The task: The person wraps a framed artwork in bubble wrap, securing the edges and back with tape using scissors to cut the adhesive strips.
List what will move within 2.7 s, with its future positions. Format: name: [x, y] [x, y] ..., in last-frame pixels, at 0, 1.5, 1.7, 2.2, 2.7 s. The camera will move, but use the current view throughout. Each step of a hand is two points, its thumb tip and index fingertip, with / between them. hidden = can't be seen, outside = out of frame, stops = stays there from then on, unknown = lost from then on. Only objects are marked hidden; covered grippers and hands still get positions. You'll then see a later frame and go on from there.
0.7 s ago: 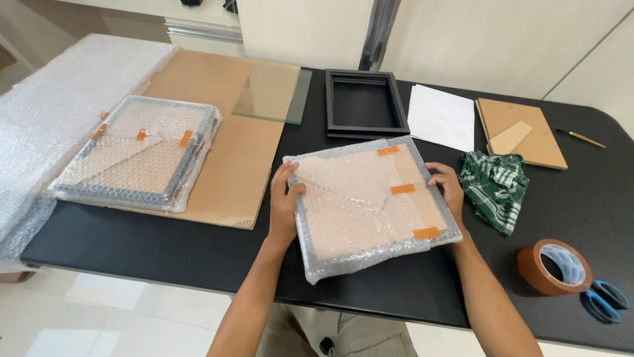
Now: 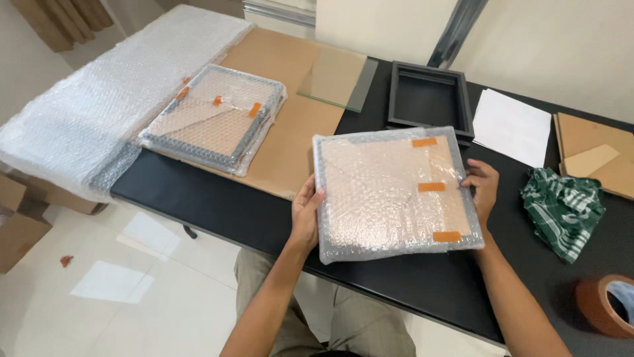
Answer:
bubble-wrapped picture frame with orange tape: [395, 193] [215, 105] [212, 109] stops
left hand: [326, 191]/[319, 173] [174, 141]/[162, 146] [173, 139]/[162, 147] [175, 140]/[143, 136] [181, 144]/[143, 133]
right hand: [455, 184]/[464, 185] [266, 80]/[282, 80] [260, 83]/[279, 81] [259, 89]/[272, 73] [265, 83]/[277, 75]

